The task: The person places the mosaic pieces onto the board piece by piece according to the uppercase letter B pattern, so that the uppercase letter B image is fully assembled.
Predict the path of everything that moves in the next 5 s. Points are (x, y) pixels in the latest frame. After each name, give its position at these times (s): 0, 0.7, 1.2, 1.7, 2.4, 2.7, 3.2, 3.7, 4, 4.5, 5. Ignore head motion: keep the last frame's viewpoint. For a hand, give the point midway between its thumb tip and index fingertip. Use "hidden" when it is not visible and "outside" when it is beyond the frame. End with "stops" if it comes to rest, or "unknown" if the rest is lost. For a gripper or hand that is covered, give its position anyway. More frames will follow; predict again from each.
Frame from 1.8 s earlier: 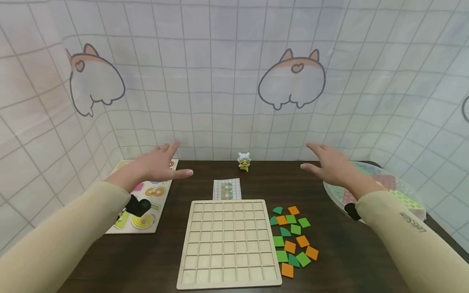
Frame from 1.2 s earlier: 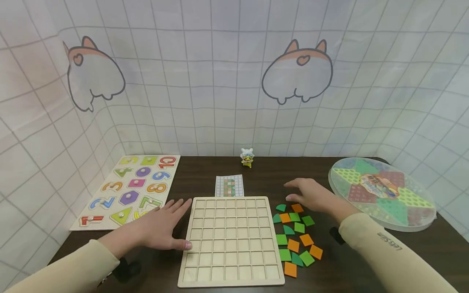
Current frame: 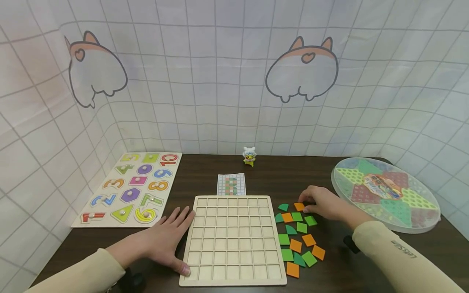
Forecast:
orange square tile: (299, 207) (263, 201) (251, 199) (228, 206) (222, 211) stops
right hand: (298, 205) (263, 199) (251, 198) (230, 205) (224, 210) (224, 210) (223, 210) (224, 207) (238, 200) (279, 202) (302, 215)

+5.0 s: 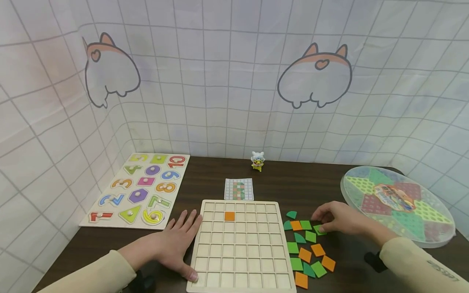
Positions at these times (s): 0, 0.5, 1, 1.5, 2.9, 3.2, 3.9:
light green square tile: (320, 230) (319, 229) (305, 211) (259, 210) (239, 216) stops
right hand: (311, 223) (315, 228) (301, 211) (260, 209) (240, 214) (240, 214) (258, 203)

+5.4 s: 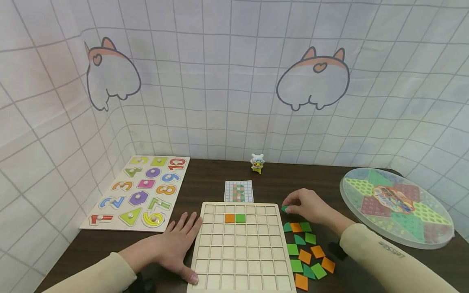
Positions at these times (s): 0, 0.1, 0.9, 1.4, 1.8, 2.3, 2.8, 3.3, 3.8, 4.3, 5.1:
dark green quarter-circle tile: (284, 209) (279, 207) (251, 218) stops
light green square tile: (306, 227) (306, 227) (306, 227) (306, 227) (306, 227) (306, 227) (306, 227) (306, 227) (305, 223) (305, 221) (270, 216)
right hand: (281, 207) (277, 206) (251, 215) (250, 216) (250, 216) (251, 215) (266, 207) (297, 217) (302, 221) (303, 220) (269, 216)

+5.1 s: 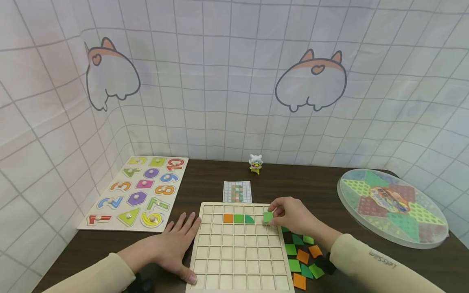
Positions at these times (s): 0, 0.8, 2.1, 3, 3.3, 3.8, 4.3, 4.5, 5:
light green square tile: (268, 216) (232, 225) (265, 218) (294, 214) stops
orange square tile: (294, 227) (294, 227) (294, 227) (294, 227) (294, 227) (293, 227) (294, 226) (291, 223) (259, 227)
right hand: (268, 216) (235, 224) (265, 217) (293, 212) (293, 213) (292, 226) (293, 225) (290, 223) (260, 225)

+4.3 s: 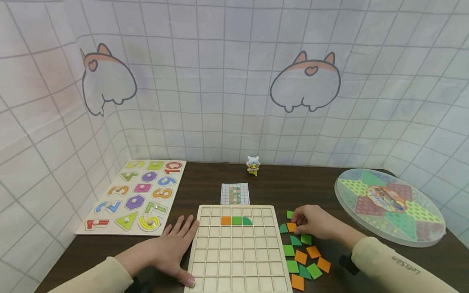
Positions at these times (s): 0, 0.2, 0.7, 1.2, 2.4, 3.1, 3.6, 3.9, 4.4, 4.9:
orange square tile: (292, 227) (289, 224) (257, 228) (248, 231) stops
right hand: (290, 225) (288, 224) (258, 226) (248, 231) (247, 229) (259, 217) (282, 222) (279, 228) (283, 229) (273, 226)

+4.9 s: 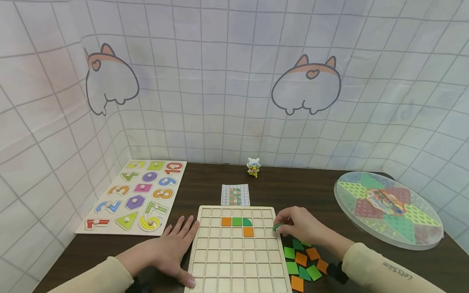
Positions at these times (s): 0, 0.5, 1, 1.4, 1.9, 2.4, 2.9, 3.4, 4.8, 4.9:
dark green quarter-circle tile: (277, 228) (261, 233) (250, 240) stops
right hand: (273, 228) (257, 230) (250, 234) (248, 238) (248, 239) (249, 241) (249, 241) (254, 235) (289, 217) (289, 217)

